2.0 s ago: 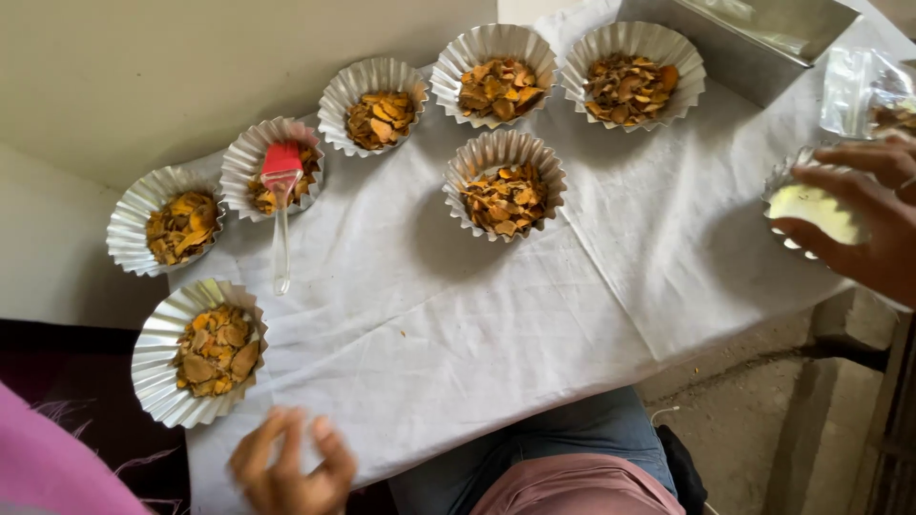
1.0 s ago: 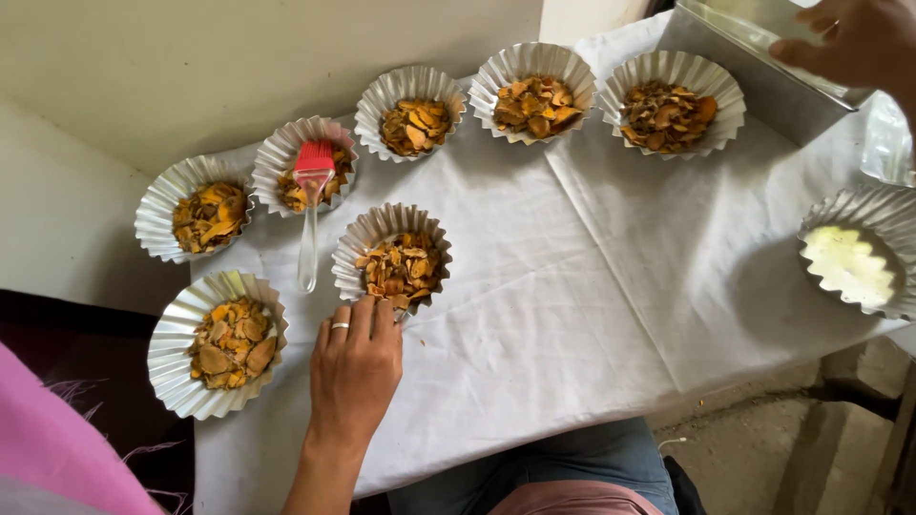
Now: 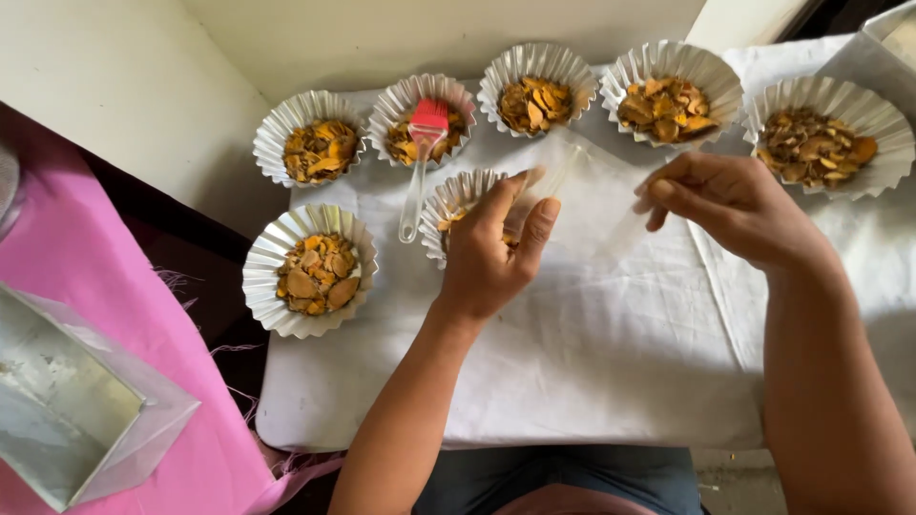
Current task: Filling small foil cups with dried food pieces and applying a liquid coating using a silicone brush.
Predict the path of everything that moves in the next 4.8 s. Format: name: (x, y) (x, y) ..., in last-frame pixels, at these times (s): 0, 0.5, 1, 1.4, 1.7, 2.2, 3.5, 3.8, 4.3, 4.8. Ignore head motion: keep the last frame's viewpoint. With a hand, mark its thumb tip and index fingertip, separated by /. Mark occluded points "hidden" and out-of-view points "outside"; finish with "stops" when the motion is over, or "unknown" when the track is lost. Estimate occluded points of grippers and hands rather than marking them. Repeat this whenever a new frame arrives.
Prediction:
fluted metal cup: (461, 217) (461, 217) (500, 215) (521, 217) (526, 227) (529, 224) (555, 239) stops
small clear plastic bag: (584, 200) (598, 210) (602, 190) (613, 196) (609, 200) (604, 202) (596, 197) (592, 206) (587, 212) (596, 203)
pinch of dried orange slices: hidden hidden hidden hidden hidden hidden (546, 208) (550, 212) (560, 212) (584, 214)
left hand: (548, 207)/(538, 169) (591, 252)/(565, 183) (517, 221)/(505, 206) (574, 274)/(561, 252) (512, 224)/(516, 202) (539, 260)/(527, 227) (548, 219)/(535, 215) (557, 223)/(544, 228) (573, 204)/(564, 204) (548, 194)/(562, 180)
right hand: (659, 193)/(639, 193) (566, 253)/(613, 146) (575, 235)/(617, 137) (587, 242)/(602, 146) (594, 246)/(598, 155) (590, 249)/(594, 154) (585, 240)/(596, 142) (575, 250)/(586, 152) (560, 255)/(584, 153) (555, 257)/(603, 142)

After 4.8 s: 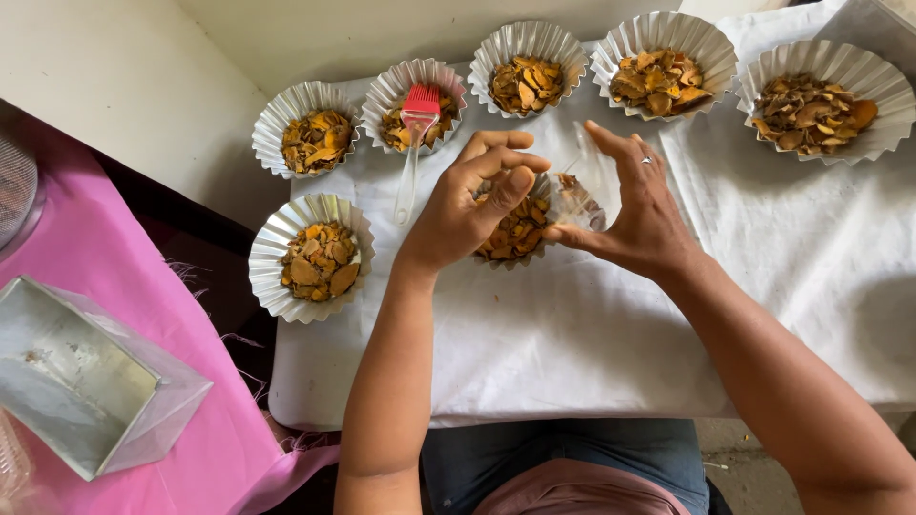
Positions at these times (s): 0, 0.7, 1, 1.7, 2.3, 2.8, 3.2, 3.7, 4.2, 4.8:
small clear plastic bag: (584, 186) (591, 177) (590, 177) (584, 182) (571, 190) (593, 177) (621, 154) (615, 166) (613, 177) (577, 191)
pinch of dried orange slices: hidden hidden hidden (520, 163) (533, 192) (576, 191) hidden hidden hidden hidden
left hand: (530, 178)/(546, 164) (513, 231)/(477, 225) (523, 233)/(495, 218) (543, 168)/(516, 182) (548, 164)/(532, 174) (517, 173)/(524, 154) (528, 224)/(516, 199) (542, 257)/(532, 218) (539, 241)/(522, 227) (554, 192)/(537, 187)
right hand: (547, 240)/(589, 125) (560, 222)/(591, 121) (556, 226)/(587, 126) (561, 226)/(584, 126) (542, 235)/(574, 136) (552, 229)/(595, 123) (586, 205)/(629, 108) (584, 216)/(612, 123) (584, 227)/(601, 131) (561, 233)/(580, 144)

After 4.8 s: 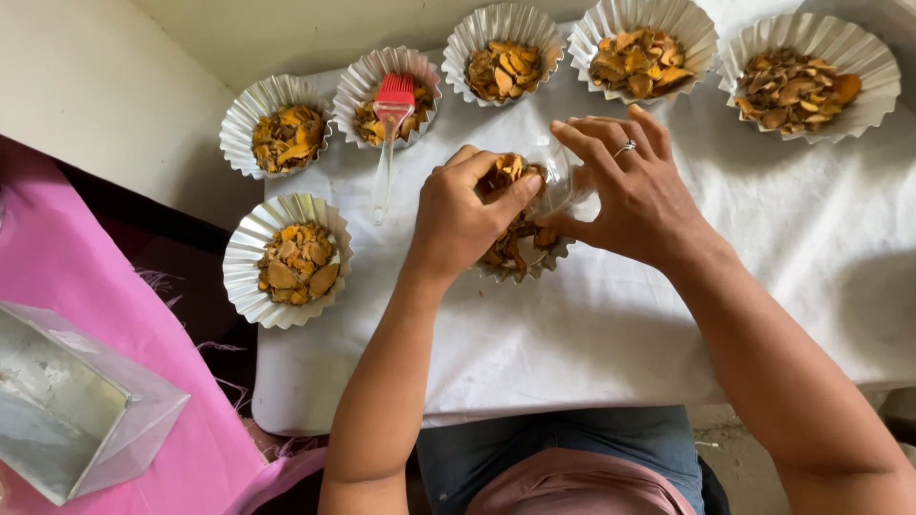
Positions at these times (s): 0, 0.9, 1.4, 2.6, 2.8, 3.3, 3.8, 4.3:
small clear plastic bag: (558, 177) (557, 179) (557, 184) (565, 190) (568, 170) (577, 183) (584, 164) (579, 171)
pinch of dried orange slices: (508, 176) (522, 176) (522, 185) (531, 195) (553, 180) (553, 196) hidden hidden
left hand: (534, 180)/(516, 175) (523, 182)/(526, 172) (533, 182)/(531, 175) (549, 190)/(544, 186) (538, 192)/(534, 169) (565, 231)/(551, 191) (508, 164)/(504, 130) (517, 248)/(485, 218)
right hand: (544, 222)/(559, 129) (546, 219)/(554, 131) (544, 224)/(552, 135) (536, 230)/(550, 134) (546, 223)/(570, 119) (545, 228)/(561, 130) (556, 213)/(578, 112) (550, 217)/(569, 116)

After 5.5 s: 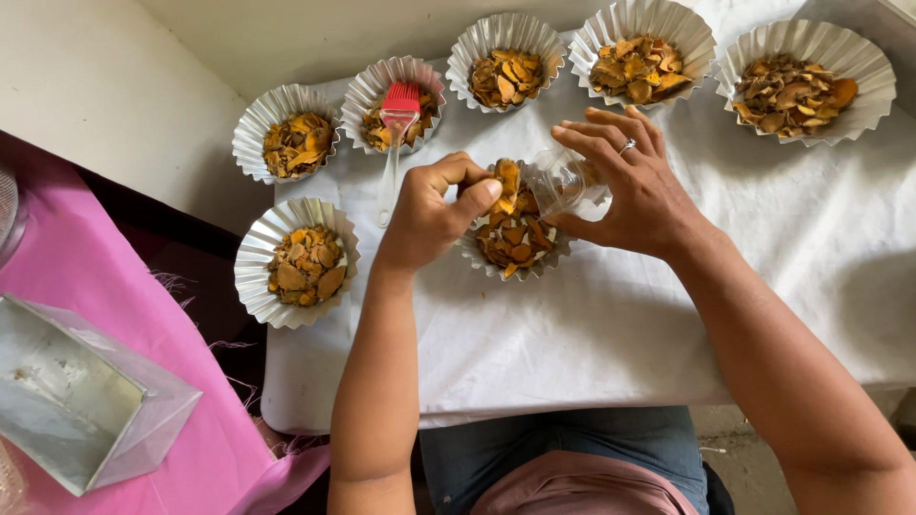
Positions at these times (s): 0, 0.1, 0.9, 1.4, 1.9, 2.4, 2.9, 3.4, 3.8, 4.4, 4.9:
small clear plastic bag: (565, 183) (563, 182) (559, 190) (566, 184) (552, 150) (547, 139) (542, 143) (552, 152) (555, 149) (609, 146) (598, 150)
pinch of dried orange slices: (504, 186) (508, 178) (534, 191) hidden hidden hidden hidden hidden hidden hidden hidden
left hand: (498, 187)/(498, 201) (503, 179)/(506, 197) (541, 183)/(544, 189) (578, 241)/(566, 179) (539, 194)/(535, 179) (528, 178)/(523, 156) (523, 177)/(510, 141) (544, 205)/(534, 179) (537, 187)/(533, 155) (524, 190)/(527, 172) (545, 225)/(517, 208)
right hand: (551, 220)/(556, 129) (548, 221)/(552, 131) (544, 223)/(552, 138) (552, 226)/(562, 133) (626, 129)/(649, 65) (613, 129)/(615, 133) (616, 145)/(614, 154) (623, 136)/(616, 149) (624, 126)/(633, 101) (574, 200)/(608, 93) (567, 206)/(594, 102)

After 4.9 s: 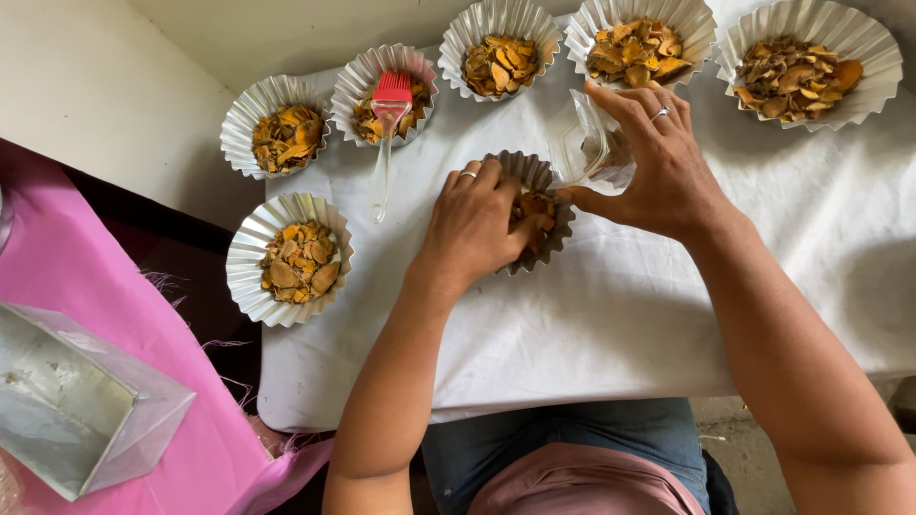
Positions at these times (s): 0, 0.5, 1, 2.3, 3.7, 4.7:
small clear plastic bag: (594, 139) (593, 151) (599, 131) (586, 129) (612, 117) (572, 159)
left hand: (541, 216)/(512, 199) (512, 225)/(504, 200) (502, 223)/(510, 207) (692, 397)/(658, 393) (514, 199)/(503, 185) (490, 224)/(495, 219)
right hand: (563, 197)/(589, 88) (564, 203)/(579, 96) (575, 185)/(586, 92) (548, 175)/(594, 79) (573, 162)/(618, 62) (555, 206)/(566, 105)

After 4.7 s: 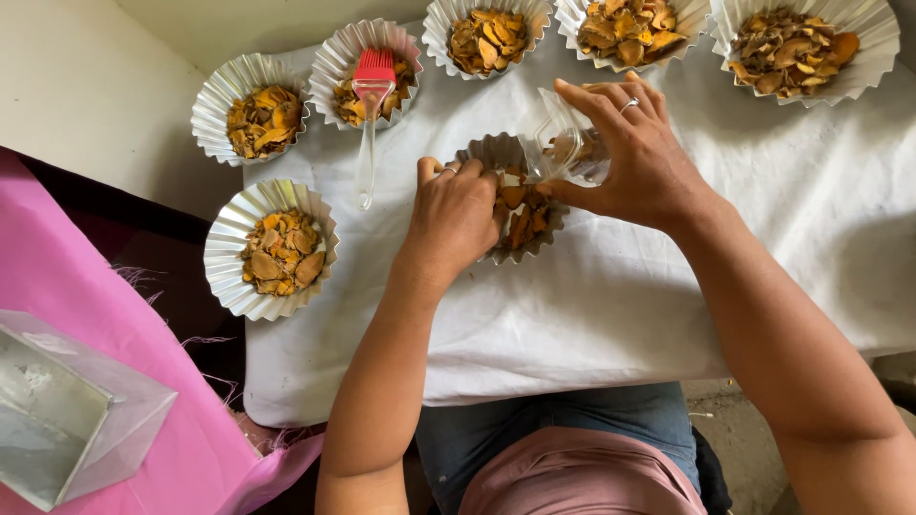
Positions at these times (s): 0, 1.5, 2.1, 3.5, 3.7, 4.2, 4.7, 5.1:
small clear plastic bag: (564, 140) (557, 154) (554, 157) (575, 128) (575, 128) (556, 139) (550, 151) (548, 150)
pinch of dried orange slices: hidden (529, 166) (539, 172) (555, 137) (555, 137) hidden hidden hidden
pinch of dried orange slices: hidden hidden hidden hidden hidden (487, 137) (510, 146) (519, 147)
left hand: (480, 210)/(485, 204) (519, 161)/(522, 129) (559, 211)/(554, 157) (538, 208)/(529, 189) (530, 205)/(518, 194) (488, 154)/(483, 146) (519, 151)/(512, 137) (514, 154)/(496, 128)
right hand: (547, 190)/(557, 84) (541, 199)/(547, 97) (544, 202)/(544, 101) (547, 173)/(573, 70) (548, 173)/(573, 70) (541, 177)/(557, 81) (541, 190)/(545, 97) (539, 194)/(545, 96)

